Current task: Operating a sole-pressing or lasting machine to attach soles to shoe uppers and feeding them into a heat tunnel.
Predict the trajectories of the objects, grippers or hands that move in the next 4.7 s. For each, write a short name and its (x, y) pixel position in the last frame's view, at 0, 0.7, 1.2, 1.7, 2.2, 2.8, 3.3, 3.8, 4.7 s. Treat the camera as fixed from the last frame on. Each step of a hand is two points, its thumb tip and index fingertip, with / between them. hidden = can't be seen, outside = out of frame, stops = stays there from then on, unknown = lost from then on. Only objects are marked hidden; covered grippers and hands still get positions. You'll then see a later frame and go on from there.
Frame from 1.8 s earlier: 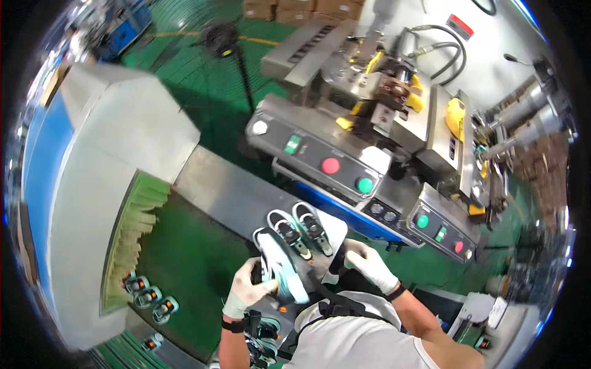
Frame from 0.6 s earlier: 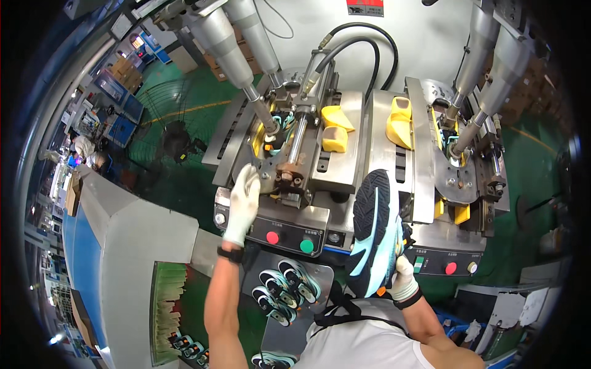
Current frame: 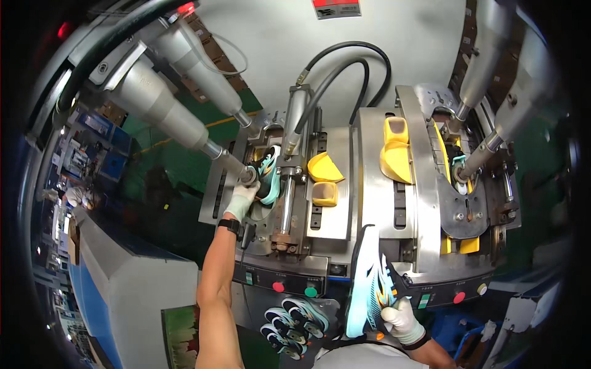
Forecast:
black and turquoise sneaker: (371, 282) (263, 187) (295, 154) (284, 157) (247, 201) (247, 201) hidden hidden hidden
black and turquoise sneaker: (282, 341) (282, 341) (282, 341) (282, 341) (282, 341) (278, 347) outside hidden hidden
black and turquoise sneaker: (268, 175) (229, 310) (277, 352) (276, 352) (280, 352) outside outside hidden hidden
left hand: (260, 184)/(253, 178) (231, 325)/(225, 315) (298, 368)/(281, 367) (300, 353)/(286, 354) (304, 353)/(291, 352) outside/(263, 367) outside/(376, 354) (500, 357)/(514, 342) outside
right hand: (379, 311)/(378, 277) (260, 176)/(263, 173) (286, 174)/(291, 166) (276, 162)/(277, 155) (321, 282)/(302, 262) (285, 347)/(295, 329) outside/(422, 362) unknown

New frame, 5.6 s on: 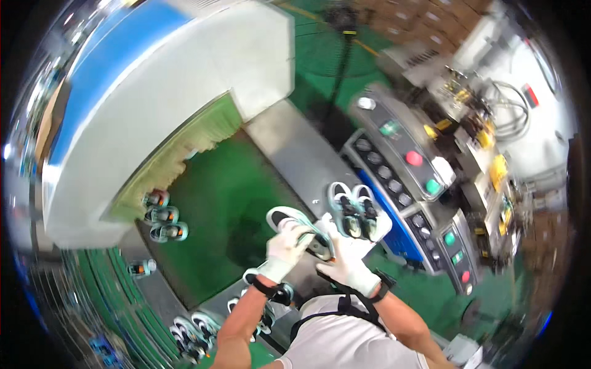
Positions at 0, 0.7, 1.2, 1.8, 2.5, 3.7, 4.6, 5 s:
black and turquoise sneaker: (344, 209) (344, 209) (344, 209) (344, 209) (344, 209) (435, 341) outside hidden
black and turquoise sneaker: hidden (496, 207) (496, 205) (380, 248) (321, 229) (451, 322) outside hidden
black and turquoise sneaker: (300, 232) (456, 291) (480, 276) (492, 197) hidden hidden hidden hidden
left hand: (310, 238)/(309, 230) (490, 211)/(488, 193) (488, 198)/(485, 195) (342, 261)/(335, 247) (326, 249)/(309, 235) (425, 317)/(434, 304) (429, 346)/(439, 337) (272, 203)/(270, 199)
right hand: (322, 262)/(329, 235) (464, 305)/(463, 298) (482, 288)/(480, 283) (481, 194)/(480, 199) (420, 229)/(436, 211) (429, 345)/(430, 344) (447, 366)/outside (394, 304)/(400, 302)

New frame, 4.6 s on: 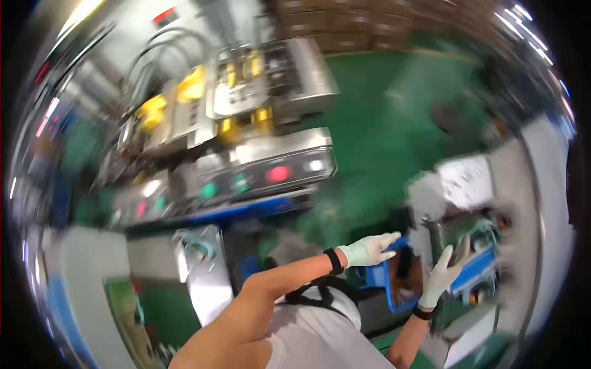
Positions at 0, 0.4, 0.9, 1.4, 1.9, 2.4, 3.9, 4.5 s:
black and turquoise sneaker: hidden hidden (148, 135) (148, 135) (148, 135) (155, 139) (191, 283) (192, 277)
black and turquoise sneaker: (136, 313) (136, 313) (139, 319) (168, 306) (152, 226) (206, 169) (150, 143) (134, 146)
left hand: (391, 251)/(395, 228) (177, 293)/(175, 292) (148, 310)/(140, 309) (178, 309)/(174, 310) (143, 217)/(139, 198) (158, 135)/(149, 133) (210, 279)/(199, 284) (216, 277)/(201, 279)
right hand: (448, 238)/(466, 230) (329, 246)/(337, 236) (343, 240)/(356, 231) (232, 253)/(239, 239) (179, 222)/(179, 226) (226, 192)/(224, 178) (136, 131)/(142, 127) (217, 241)/(203, 220)

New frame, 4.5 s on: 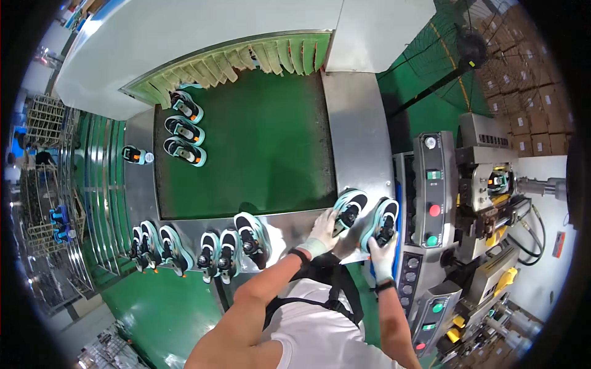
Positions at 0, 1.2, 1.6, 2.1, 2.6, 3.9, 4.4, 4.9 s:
black and turquoise sneaker: (346, 213) outside outside hidden hidden outside stops
black and turquoise sneaker: (381, 226) outside outside hidden hidden outside stops
black and turquoise sneaker: hidden hidden hidden hidden hidden (471, 304) (475, 307) (390, 262)
black and turquoise sneaker: (185, 151) (185, 151) (185, 151) (185, 151) (183, 159) (430, 368) (451, 359) (476, 281)
left hand: (337, 231)/(334, 208) outside outside (321, 181)/(318, 178) (182, 156)/(172, 151) (466, 300)/(475, 282) (475, 291)/(475, 285) (369, 256)/(373, 244)
right hand: (376, 237)/(402, 228) outside outside (356, 315)/(362, 312) (356, 324)/(358, 323) (403, 363)/(405, 351) (430, 354)/(431, 348) (472, 271)/(470, 274)

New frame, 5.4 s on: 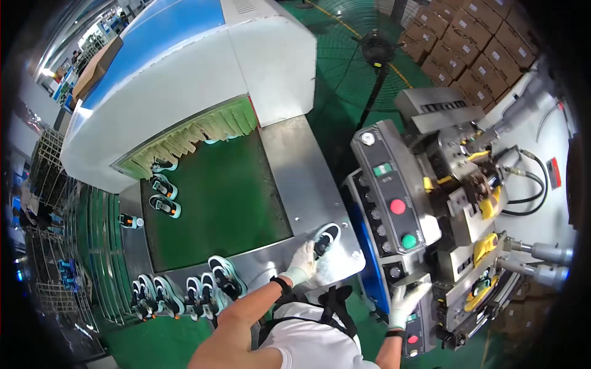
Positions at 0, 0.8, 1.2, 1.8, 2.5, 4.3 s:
black and turquoise sneaker: hidden hidden hidden (463, 150) (463, 150) (378, 183)
black and turquoise sneaker: (220, 137) (213, 135) (264, 231) (431, 274) (454, 278) (471, 173)
left hand: (316, 258)/(313, 242) (217, 147)/(216, 137) (254, 234)/(250, 226) (389, 229)/(400, 209) (394, 222)/(394, 202) (355, 189)/(354, 169)
right hand: (403, 287)/(428, 282) (361, 332)/(376, 327) (328, 290)/(338, 287) (410, 292)/(404, 274) (441, 307)/(437, 289) (461, 181)/(459, 179)

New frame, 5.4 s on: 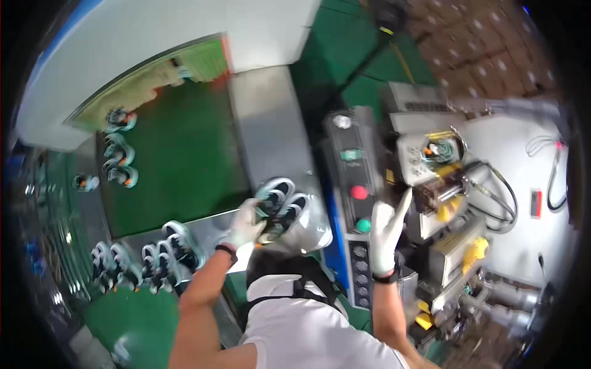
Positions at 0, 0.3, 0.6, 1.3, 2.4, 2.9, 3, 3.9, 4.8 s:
black and turquoise sneaker: (290, 215) (290, 215) (302, 214) (318, 368) outside stops
black and turquoise sneaker: (272, 199) (281, 201) (285, 198) (331, 359) outside stops
black and turquoise sneaker: (463, 298) (463, 298) (463, 298) (463, 298) (463, 298) (463, 298) (463, 298) (463, 298) (442, 280)
black and turquoise sneaker: (121, 174) (121, 174) (121, 174) (121, 174) (121, 174) (121, 174) (127, 175) (350, 302) outside
left hand: (263, 221)/(258, 201) (278, 221)/(273, 199) (279, 218)/(277, 196) (311, 342)/(327, 337) (314, 301)/(319, 293) (132, 189)/(114, 188) (136, 181)/(120, 172) (346, 304)/(369, 293) (441, 272)/(443, 265)
right hand: (390, 194)/(414, 182) (327, 228)/(355, 217) (287, 219)/(296, 219) outside/(311, 364) (326, 368)/(335, 367) (304, 299)/(313, 294) (307, 301)/(316, 298) (327, 287)/(339, 274) (371, 362)/(375, 353)

